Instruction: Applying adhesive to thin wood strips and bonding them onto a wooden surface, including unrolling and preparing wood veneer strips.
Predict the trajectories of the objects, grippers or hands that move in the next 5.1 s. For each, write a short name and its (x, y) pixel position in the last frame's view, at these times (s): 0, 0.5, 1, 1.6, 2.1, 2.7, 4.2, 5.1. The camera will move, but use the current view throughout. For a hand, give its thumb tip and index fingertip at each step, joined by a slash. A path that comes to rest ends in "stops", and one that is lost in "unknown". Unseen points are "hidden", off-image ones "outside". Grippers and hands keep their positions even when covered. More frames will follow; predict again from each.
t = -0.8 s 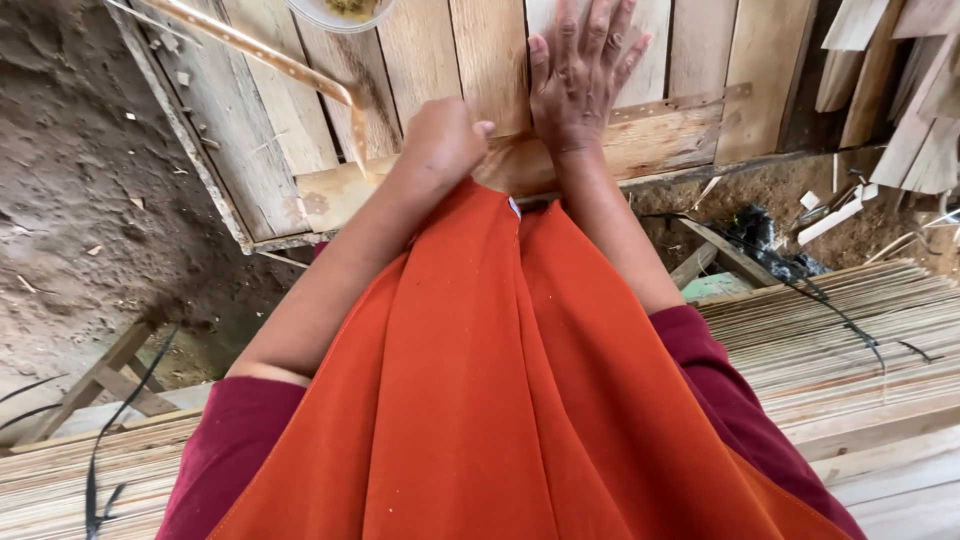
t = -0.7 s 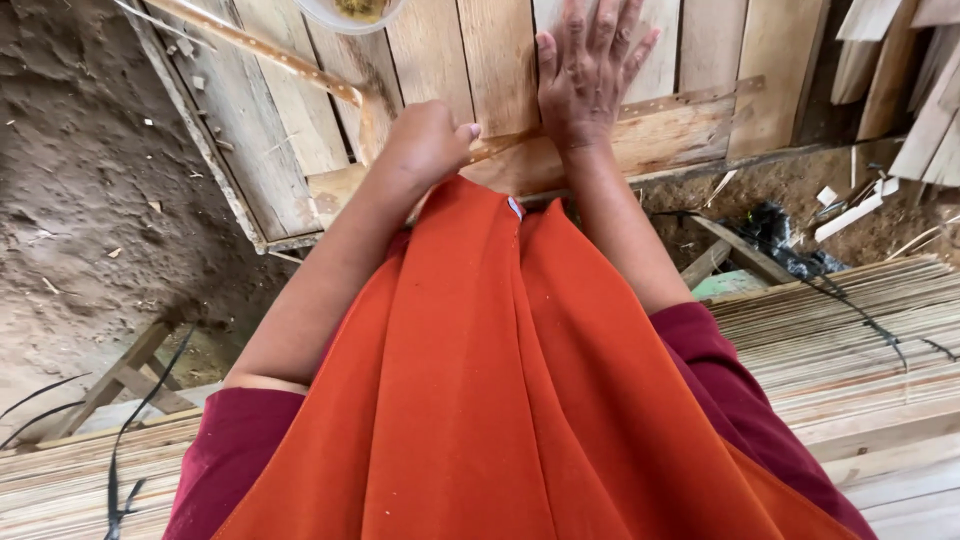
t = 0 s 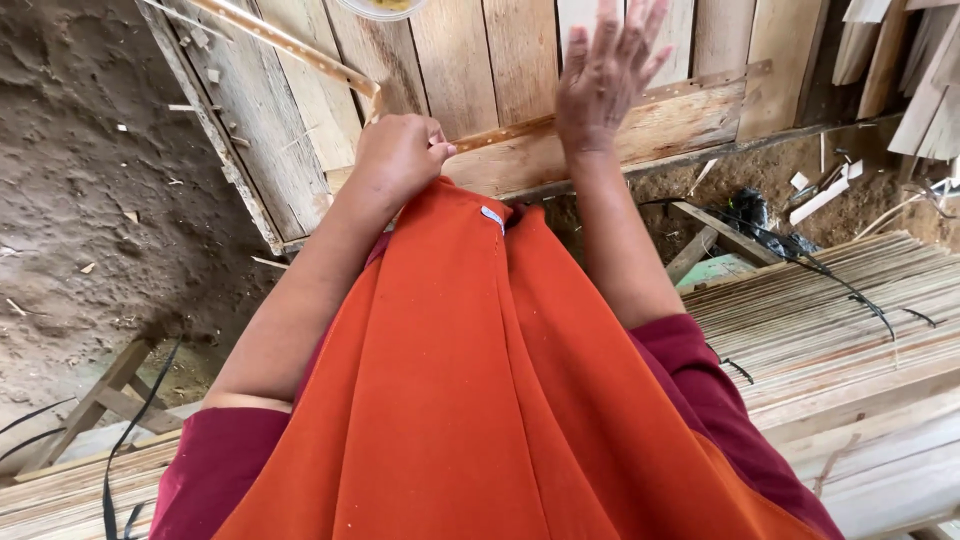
long brown perforated veneer tape strip: (495, 137) (490, 148) (477, 135) (484, 137) (479, 152) (473, 157) (451, 159) (418, 176)
left hand: (453, 146)/(440, 157) (444, 155)/(442, 154) (392, 122)/(405, 122) (376, 178)/(383, 141) (369, 181)/(353, 189) (353, 159)/(343, 166) (318, 174)/(334, 160) (309, 164)/(301, 154)
right hand: (577, 25)/outside (542, 33)/outside (541, 35)/outside (543, 35)/outside (542, 33)/outside (521, 45)/(572, 25) (492, 50)/(528, 37) (431, 66)/(465, 61)

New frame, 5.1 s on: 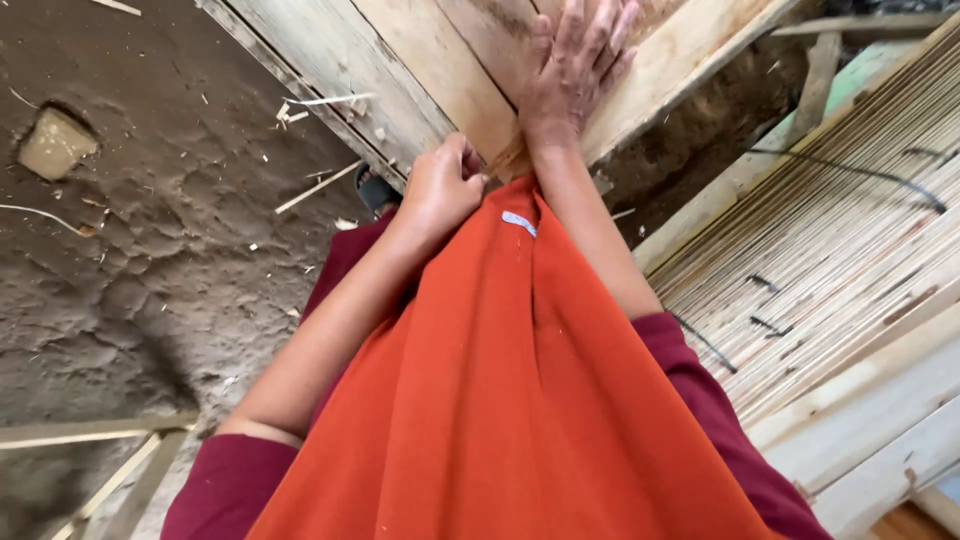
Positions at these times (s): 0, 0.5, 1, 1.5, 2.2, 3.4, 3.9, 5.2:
long brown perforated veneer tape strip: (510, 153) (489, 165) (528, 121) (571, 71) (611, 34) stops
left hand: (480, 178)/(471, 172) (480, 182)/(472, 176) (477, 182)/(464, 181) (454, 199)/(447, 186) (438, 133)/(463, 117) (614, 82)/(664, 24) (664, 39)/outside (470, 90)/(488, 59)
right hand: (547, 22)/outside (522, 42)/(544, 10) (493, 62)/(524, 21) (462, 97)/(492, 51) (580, 99)/(605, 66) (693, 12)/outside outside (558, 6)/outside

